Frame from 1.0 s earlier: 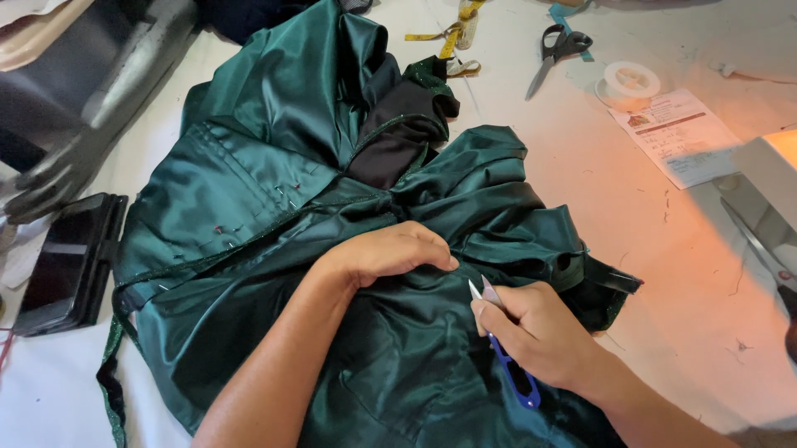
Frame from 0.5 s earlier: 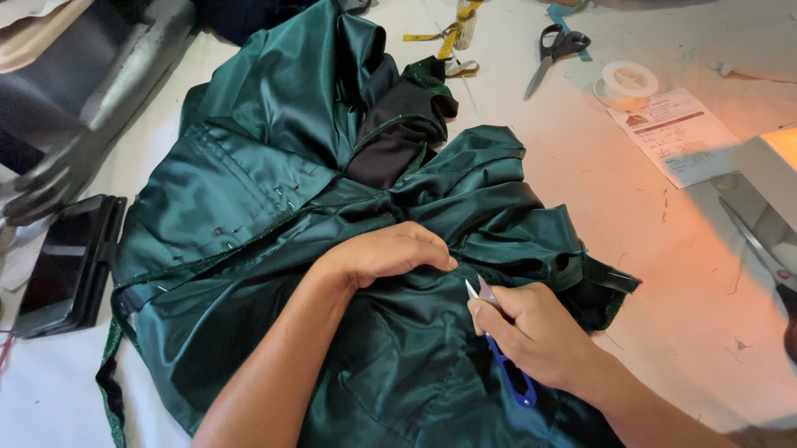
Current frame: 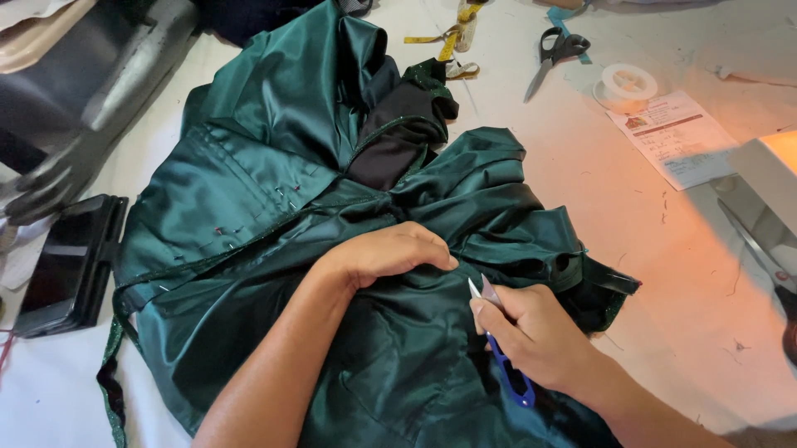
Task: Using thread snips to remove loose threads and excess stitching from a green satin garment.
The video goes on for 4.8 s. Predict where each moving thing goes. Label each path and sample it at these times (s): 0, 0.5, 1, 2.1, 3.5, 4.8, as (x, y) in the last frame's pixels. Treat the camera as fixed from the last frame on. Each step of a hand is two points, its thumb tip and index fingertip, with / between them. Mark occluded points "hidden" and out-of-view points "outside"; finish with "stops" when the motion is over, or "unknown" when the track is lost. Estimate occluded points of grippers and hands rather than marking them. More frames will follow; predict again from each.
blue-handled thread snips: (501, 342) (499, 340) (499, 340) (501, 341) (502, 340) (553, 309)
left hand: (454, 264)/(423, 266) (454, 262)/(427, 269) (454, 263)/(422, 265) (454, 263)/(421, 264) (454, 262)/(424, 266) (476, 285)/(457, 266)
right hand: (476, 300)/(488, 339) (475, 300)/(485, 337) (474, 300)/(491, 336) (476, 300)/(490, 338) (476, 301)/(491, 338) (534, 278)/(523, 294)

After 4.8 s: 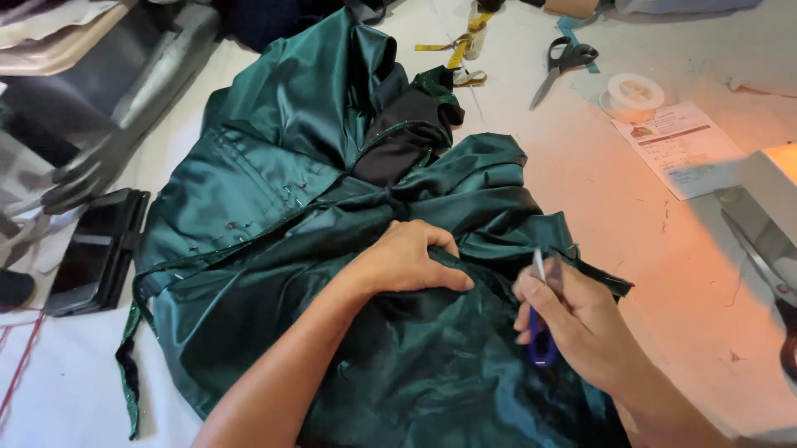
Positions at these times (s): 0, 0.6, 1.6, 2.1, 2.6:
green satin garment: (361, 227) (367, 246) (372, 297) (382, 300) (391, 300)
blue-handled thread snips: (542, 311) (516, 274) (496, 444) outside (533, 400)
left hand: (469, 286)/(452, 268) (460, 284)/(461, 252) unknown
right hand: (524, 281)/(515, 296) (482, 290)/(480, 289) (467, 435)/(454, 398) outside/(454, 435) (497, 357)/(489, 347)

